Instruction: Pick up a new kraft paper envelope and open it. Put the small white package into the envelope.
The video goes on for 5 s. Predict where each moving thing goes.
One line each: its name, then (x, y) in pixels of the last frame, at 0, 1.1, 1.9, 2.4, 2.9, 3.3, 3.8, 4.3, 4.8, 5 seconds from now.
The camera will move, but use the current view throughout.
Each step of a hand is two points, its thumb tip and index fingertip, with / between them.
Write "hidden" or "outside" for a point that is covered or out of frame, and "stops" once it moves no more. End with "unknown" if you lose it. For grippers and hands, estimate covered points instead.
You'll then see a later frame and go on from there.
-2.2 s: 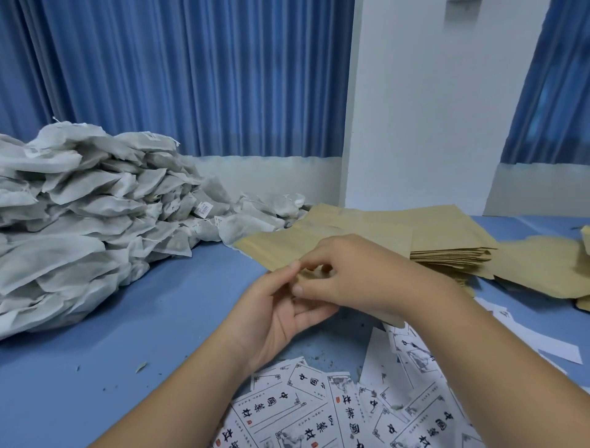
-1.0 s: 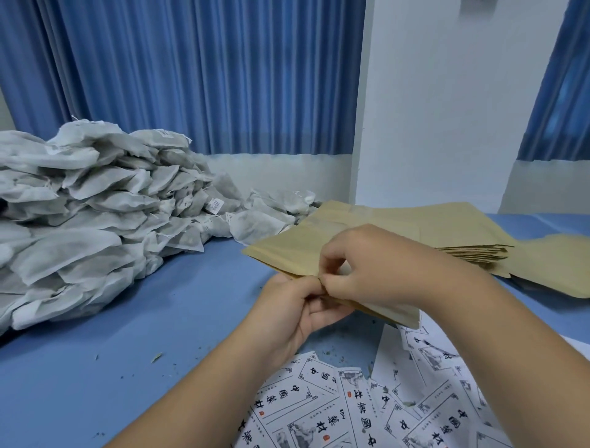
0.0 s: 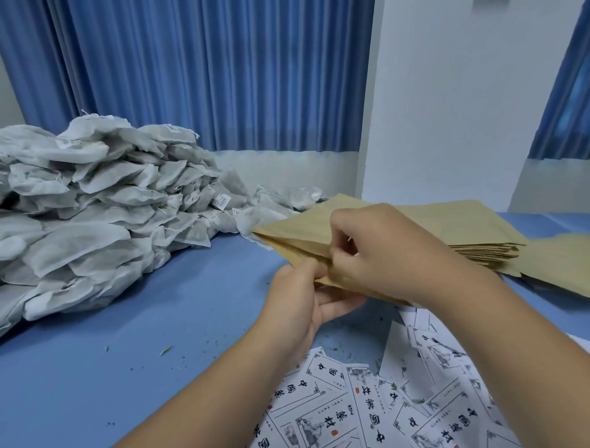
kraft paper envelope: (336, 238) (328, 243) (330, 240) (336, 240) (342, 239) (362, 230) (374, 228) (352, 235) (338, 246) (337, 246)
small white sachet: (76, 246) (76, 246) (70, 237) (200, 257) (247, 259) (335, 276) (347, 248) (323, 258) (304, 270) (302, 273)
small white sachet: (66, 294) (66, 294) (66, 294) (66, 294) (66, 294) (66, 294) (66, 294) (66, 294) (77, 285) (82, 283)
left hand: (326, 275)/(347, 257) (297, 240)/(304, 250) (109, 256)/(92, 237) (209, 268)/(215, 240) (240, 288)/(254, 242) (307, 291)/(323, 254) (329, 272)/(337, 234) (296, 278)/(315, 249) (116, 291)/(92, 274) (101, 295)/(104, 269)
right hand: (334, 249)/(340, 252) (345, 237)/(313, 227) (348, 239)/(314, 226) (351, 241)/(319, 226) (355, 242)/(326, 225) (353, 244)/(329, 239) (356, 225)/(330, 230) (332, 236)/(314, 237) (322, 252)/(296, 243) (323, 255)/(300, 249)

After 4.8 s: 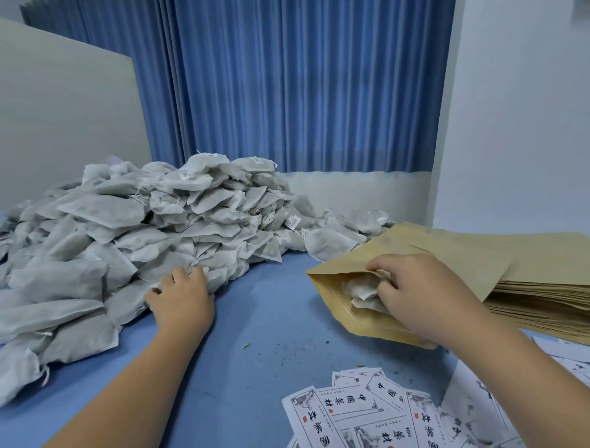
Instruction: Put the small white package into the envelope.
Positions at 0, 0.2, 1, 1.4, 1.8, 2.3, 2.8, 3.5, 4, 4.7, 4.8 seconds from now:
kraft paper envelope: (401, 272) (401, 273) (407, 273) (409, 271) (411, 269) (419, 275) (435, 278) (432, 278) (431, 278) (432, 276) (435, 274)
small white sachet: (367, 292) (364, 295) (380, 295) (383, 292) hidden hidden hidden hidden hidden hidden hidden
small white sachet: (189, 285) (192, 283) (288, 305) (306, 290) (375, 322) (355, 306) (351, 296) (349, 306) (356, 306) stops
small white sachet: (127, 301) (127, 301) (127, 301) (127, 301) (127, 301) (127, 301) (127, 301) (155, 306) (279, 311) (290, 306) (299, 297)
left hand: (211, 292)/(196, 277) (200, 294)/(203, 274) (297, 310)/(296, 299) (300, 298)/(318, 276) (360, 336)/(376, 298) (335, 304)/(359, 301) (352, 326)/(370, 290) (185, 305)/(182, 288) (293, 312)/(294, 288) (309, 318)/(300, 311) (320, 303)/(310, 304)
right hand: (385, 277)/(360, 266) (386, 280)/(364, 272) (398, 276)/(370, 266) (404, 275)/(375, 263) (395, 272)/(370, 267) (365, 276)/(334, 268) (376, 275)/(354, 253) (385, 278)/(359, 265) (389, 276)/(365, 267) stops

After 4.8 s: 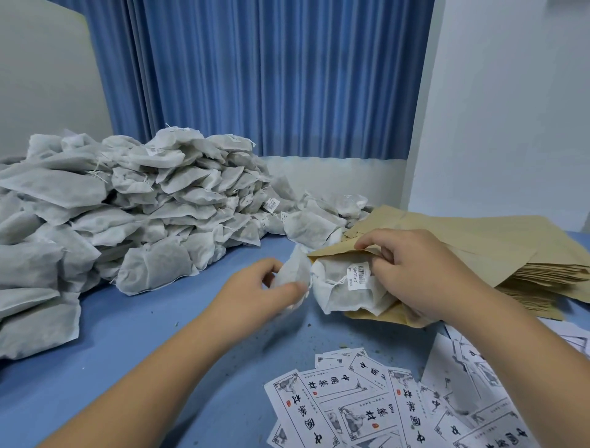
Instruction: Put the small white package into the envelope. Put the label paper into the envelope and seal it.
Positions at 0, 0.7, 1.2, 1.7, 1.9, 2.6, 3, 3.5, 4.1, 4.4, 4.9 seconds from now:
kraft paper envelope: (419, 254) (427, 255) (410, 234) (382, 237) (370, 235) (396, 250) (391, 248) (447, 243) (406, 250) (452, 259) (448, 263)
small white sachet: (292, 275) (343, 272) (341, 277) (366, 262) (376, 257) (406, 240) hidden hidden hidden (445, 254) (454, 262)
left hand: (304, 285)/(293, 287) (337, 283)/(354, 276) (355, 297)/(349, 298) (385, 272)/(375, 254) (381, 269)/(387, 269) (361, 221)/(369, 227) (377, 219)/(381, 235) (419, 218)/(440, 210) (381, 251)/(397, 268) (391, 250)/(396, 257) (396, 254)/(409, 259)
right hand: (378, 255)/(351, 252) (365, 262)/(336, 250) (352, 249)/(321, 226) (371, 232)/(344, 214) (382, 227)/(363, 206) (402, 222)/(395, 211) (399, 242)/(386, 249) (411, 276)/(408, 256) (403, 274)/(409, 288) (393, 404)/(374, 357) (408, 439)/(386, 364)

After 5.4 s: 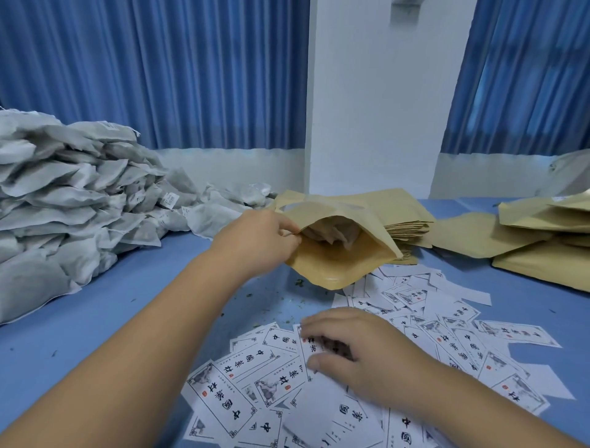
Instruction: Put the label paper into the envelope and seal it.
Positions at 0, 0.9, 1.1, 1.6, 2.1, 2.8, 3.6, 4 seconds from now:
kraft paper envelope: (336, 236) (337, 238) (339, 237) (340, 231) (337, 223) (337, 222) (334, 228) (266, 243)
small white sachet: (332, 231) (334, 233) (334, 233) (332, 228) hidden hidden (328, 225) (262, 238)
printed white label paper: (313, 353) (317, 354) (318, 352) (349, 279) hidden hidden (323, 248) (255, 271)
left hand: (297, 236)/(306, 234) (302, 237)/(309, 234) (302, 237)/(308, 235) (295, 227)/(308, 230) (307, 226)/(318, 237) (309, 220)/(321, 227) (280, 223)/(316, 224) (199, 231)/(232, 216)
right hand: (299, 359)/(292, 331) (297, 379)/(291, 325) (296, 367)/(293, 327) (329, 281)/(330, 252) (312, 240)/(325, 243) (322, 247)/(323, 259) (359, 293)/(343, 280) (323, 289)/(312, 256)

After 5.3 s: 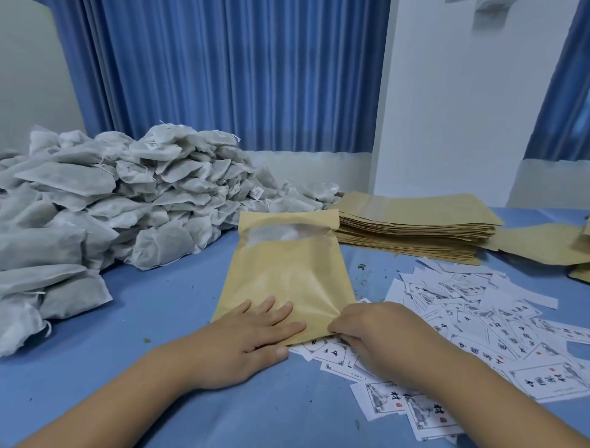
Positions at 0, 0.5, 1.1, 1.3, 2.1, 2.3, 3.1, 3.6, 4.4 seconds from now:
kraft paper envelope: (286, 272) (291, 268) (297, 273) (296, 276) (308, 274) (309, 272) (317, 270) (307, 267) (572, 227)
left hand: (287, 349)/(309, 321) (247, 316)/(252, 302) (247, 313)/(239, 316) (242, 314)/(231, 324) (266, 330)/(264, 329) (288, 335)/(285, 328) (262, 329)/(265, 324) (215, 273)/(234, 280) (443, 248)/(450, 224)
right hand: (341, 332)/(326, 329) (353, 296)/(345, 303) (377, 326)/(369, 318) (363, 328)/(357, 320) (352, 329)/(341, 325) (338, 326)/(339, 330) (354, 303)/(361, 306) (363, 294)/(341, 283) outside/(589, 277)

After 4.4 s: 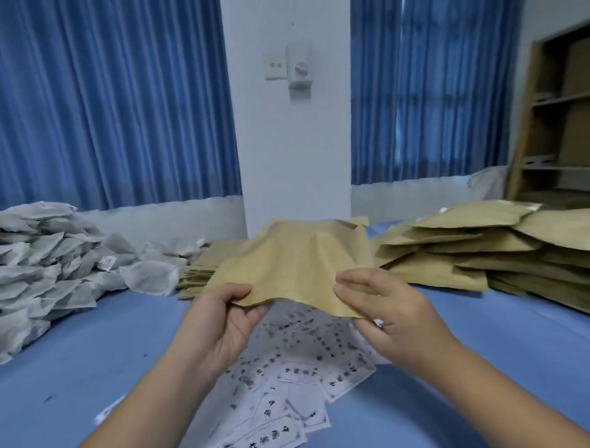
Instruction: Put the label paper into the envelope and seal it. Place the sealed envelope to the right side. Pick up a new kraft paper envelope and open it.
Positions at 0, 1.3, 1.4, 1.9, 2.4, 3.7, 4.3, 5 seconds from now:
kraft paper envelope: (295, 263) (563, 196) (558, 196) (490, 203) (490, 203) hidden hidden hidden
kraft paper envelope: (221, 253) (221, 253) (221, 253) (221, 253) (221, 245) (193, 261) (198, 266) (193, 263)
left hand: (250, 290)/(258, 267) (440, 238)/(443, 234) (431, 239)/(432, 236) (271, 272)/(278, 267) (177, 318)/(185, 313) (179, 298)/(191, 286) (197, 289)/(215, 290) (209, 285)/(216, 279)
right hand: (360, 311)/(336, 291) (555, 224)/(537, 217) (529, 224)/(514, 218) (340, 266)/(336, 266) (286, 266)/(279, 243) (221, 301)/(209, 294) (192, 307)/(204, 299) (208, 288)/(203, 292)

